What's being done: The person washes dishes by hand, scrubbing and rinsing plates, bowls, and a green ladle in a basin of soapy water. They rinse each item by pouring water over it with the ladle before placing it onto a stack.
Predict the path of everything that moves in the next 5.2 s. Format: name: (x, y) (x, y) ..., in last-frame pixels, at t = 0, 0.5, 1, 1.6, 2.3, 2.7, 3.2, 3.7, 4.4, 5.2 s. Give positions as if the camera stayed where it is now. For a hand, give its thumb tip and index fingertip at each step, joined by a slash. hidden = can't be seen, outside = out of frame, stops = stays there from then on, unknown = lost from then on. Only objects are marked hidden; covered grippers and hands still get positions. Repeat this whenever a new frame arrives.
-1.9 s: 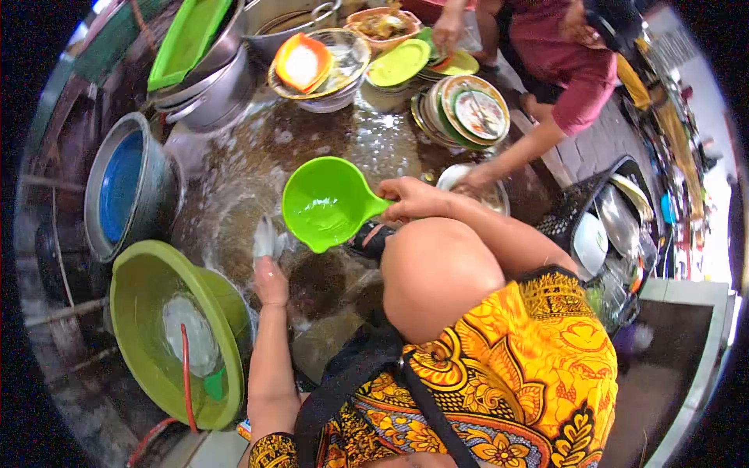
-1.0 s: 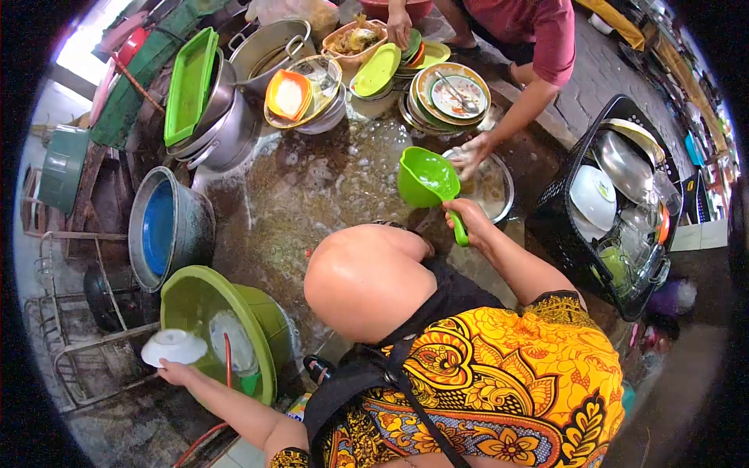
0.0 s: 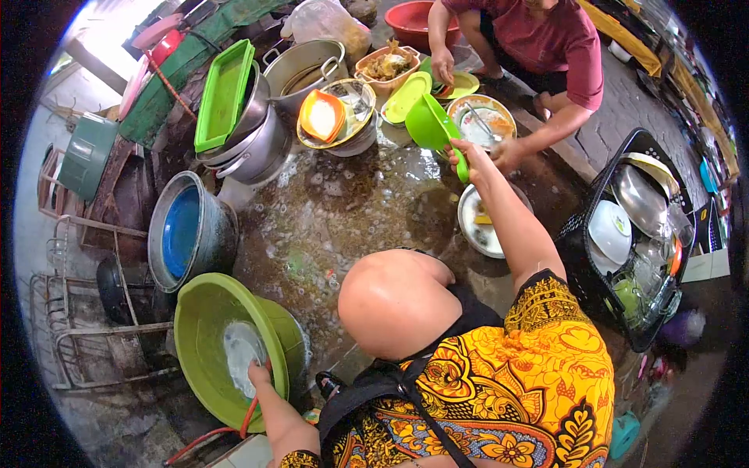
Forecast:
green plastic ladle: (433, 125) (398, 104) (392, 85) (197, 235) (230, 327) (215, 277) (352, 156) (402, 125) (414, 106) (400, 119)
left hand: (261, 363)/(257, 362) (252, 346)/(256, 351) (269, 327)/(259, 328) stops
right hand: (451, 142)/(449, 146) (413, 112)/(411, 116) (410, 96)/(400, 104) (229, 233)/(224, 226) (244, 316)/(247, 311) (245, 278)/(250, 273) (375, 166)/(379, 167) (405, 123)/(406, 122) (420, 109)/(422, 107) (422, 125)/(419, 129)

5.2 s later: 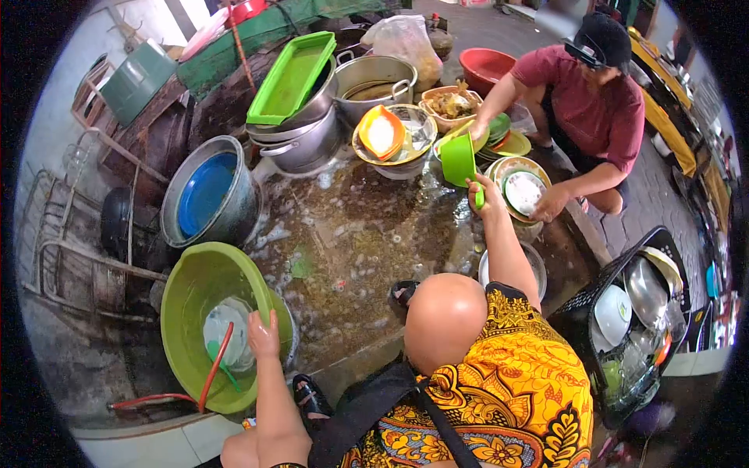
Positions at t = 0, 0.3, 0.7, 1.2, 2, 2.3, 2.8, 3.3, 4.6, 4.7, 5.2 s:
green plastic ladle: (459, 161) (417, 137) (368, 197) (434, 241) stops
orange leaf-shaped dish: (380, 132) (380, 132) (380, 132) (380, 132) (380, 132) (380, 132) (380, 132) (385, 135) (344, 290) (343, 294) (340, 296)
yellow-rimmed patterned plate: (408, 135) (408, 135) (408, 135) (408, 135) (408, 135) (408, 135) (408, 135) (408, 132) (361, 275) (361, 276) (370, 278)
left hand: (273, 314)/(263, 316) (273, 315)/(263, 318) (274, 315)/(263, 319) (275, 316)/(264, 318) (280, 328)/(263, 324) (278, 323)/(263, 322) (279, 320)/(266, 322) (278, 318)/(264, 319) (276, 315)/(264, 318) (268, 312)/(263, 320) (258, 322)/(247, 328)
right hand: (476, 174)/(472, 177) (444, 154)/(434, 161) (401, 201)/(400, 207) (452, 275)/(452, 267) (526, 343)/(511, 340) (532, 284)/(527, 274) (416, 155)/(427, 163) (419, 152)/(417, 153) (388, 279)/(381, 277) (385, 280)/(380, 278) (437, 233)/(437, 218)

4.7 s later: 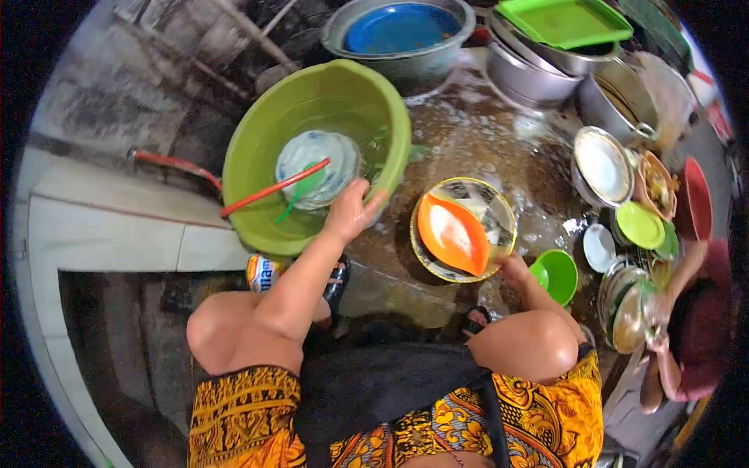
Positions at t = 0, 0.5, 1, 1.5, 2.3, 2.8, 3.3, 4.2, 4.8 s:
green plastic ladle: (555, 277) (555, 277) (551, 283) (528, 183) (326, 123) (319, 123) (319, 123) (319, 123) (307, 125)
yellow-rimmed patterned plate: (472, 225) (440, 222) stops
green plastic rice spoon: (303, 188) (303, 188) (303, 188) (303, 188) (335, 183) (324, 196) (560, 369) outside hidden
left hand: (380, 193)/(366, 193) (350, 178)/(333, 172) (361, 172)/(357, 154) (380, 170)/(374, 179) (329, 193)/(332, 194) (342, 176)/(344, 189) (388, 178)/(394, 177) (372, 157)/(375, 159) (374, 170)/(389, 158)
right hand: (492, 258)/(489, 250) (566, 273)/(578, 263) (550, 298)/(552, 295) (534, 225)/(541, 213) (348, 144)/(356, 138) (350, 198)/(358, 177) (555, 363)/(567, 344) (630, 390)/(633, 390) (339, 133)/(353, 110)

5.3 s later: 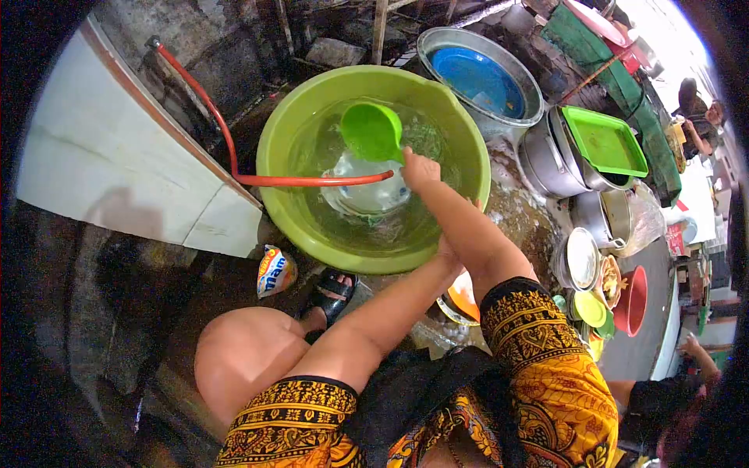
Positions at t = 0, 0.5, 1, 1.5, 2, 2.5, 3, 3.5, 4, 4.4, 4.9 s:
green plastic ladle: (372, 132) (429, 139) (538, 257) (516, 318) (546, 301) (552, 305) (546, 301) (540, 308) (568, 282) (577, 200) (450, 172)
orange leaf-shaped dish: (463, 295) (463, 295) (470, 282) (468, 273) (490, 280) (482, 153) (322, 148) stops
orange leaf-shaped dish: hidden hidden hidden hidden (492, 295) (492, 295) (492, 295) (468, 278) (495, 289) (499, 170) (357, 136)
left hand: (460, 216)/(480, 204) (480, 243)/(487, 231) (453, 291)/(454, 288) (472, 312)/(475, 308) (508, 289)/(502, 291) (531, 166)/(527, 161) (487, 201)/(480, 197) (461, 309)/(461, 307) (506, 264)/(500, 265) (503, 174)/(503, 162) (374, 153)/(370, 149)
right hand: (398, 172)/(409, 158) (447, 178)/(453, 184) (555, 306)/(556, 300) (543, 348)/(545, 340) (567, 339)/(572, 332) (570, 338)/(574, 334) (565, 331)/(568, 326) (554, 333)/(556, 327) (574, 317)/(573, 312) (574, 256)/(579, 251) (466, 215)/(467, 214)

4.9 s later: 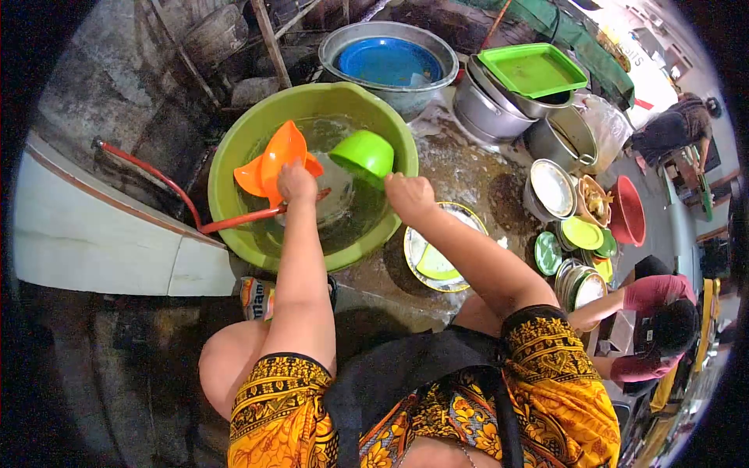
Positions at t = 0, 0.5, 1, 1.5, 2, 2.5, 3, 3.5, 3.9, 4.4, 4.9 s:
green plastic ladle: (364, 157) (371, 163) (485, 170) (492, 241) (496, 233) (524, 153) (380, 139) (363, 176) (390, 155) (504, 212) (488, 248)
orange leaf-shaped dish: (286, 158) (305, 175) (270, 165) stops
light green leaf-shaped dish: (435, 262) (435, 262) (435, 262) (442, 269) (446, 255) (469, 172) (290, 153) (297, 181) stops
left hand: (301, 167)/(298, 164) (327, 195)/(321, 195) (456, 214)/(453, 214) (431, 244)/(428, 244) (441, 241)/(438, 234) (449, 188)/(454, 170) (295, 169)/(280, 166) (299, 192)/(293, 197) (349, 161)/(346, 152) (428, 230)/(416, 216) (408, 236)/(403, 232)
right hand: (396, 189)/(397, 187) (405, 184)/(411, 185) (535, 210)/(534, 206) (527, 261)/(530, 255) (532, 254)/(530, 241) (552, 205)/(550, 195) (426, 179)/(428, 174) (393, 195)/(396, 191) (445, 181)/(441, 182) (540, 245)/(538, 236) (520, 265)/(521, 259)

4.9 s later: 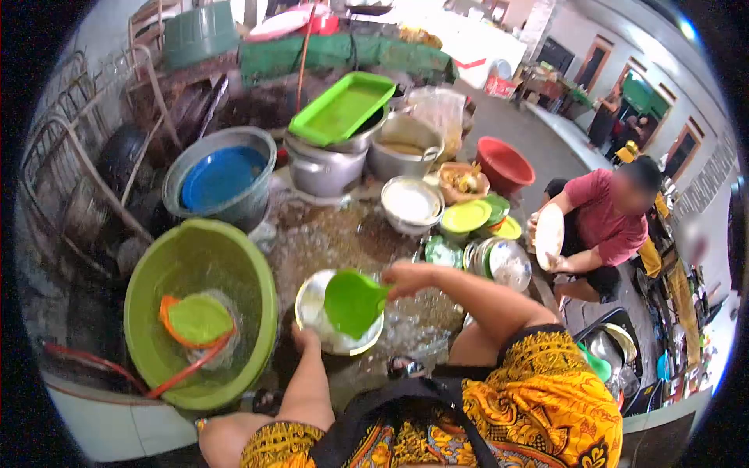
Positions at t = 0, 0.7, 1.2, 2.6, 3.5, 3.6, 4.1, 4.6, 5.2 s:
green plastic ladle: (355, 302) (332, 263) (343, 210) (266, 219) (221, 302) (220, 295) (312, 260) (365, 279) (340, 239)
yellow-rimmed patterned plate: (330, 312) (336, 309) (336, 277) (209, 300) (193, 295) (192, 295) (200, 298) stops
shallow steel bowl: hidden (315, 309) (315, 309) (315, 309) (315, 309) (315, 309) (315, 309) (317, 298) (329, 287)
left hand: (306, 322)/(301, 320) (308, 270)/(301, 265) (321, 255)/(327, 235) (196, 331)/(181, 329) (214, 335)/(210, 333) (218, 333)/(214, 330) (317, 285)/(316, 272) (335, 332)/(336, 327) (315, 260)/(317, 268)
right hand: (391, 299)/(392, 291) (377, 273)/(374, 257) (388, 235)/(386, 220) (317, 248)/(318, 233) (255, 300)/(263, 300) (258, 294)/(263, 294) (369, 254)/(369, 249) (401, 271)/(403, 264) (382, 251)/(381, 236)

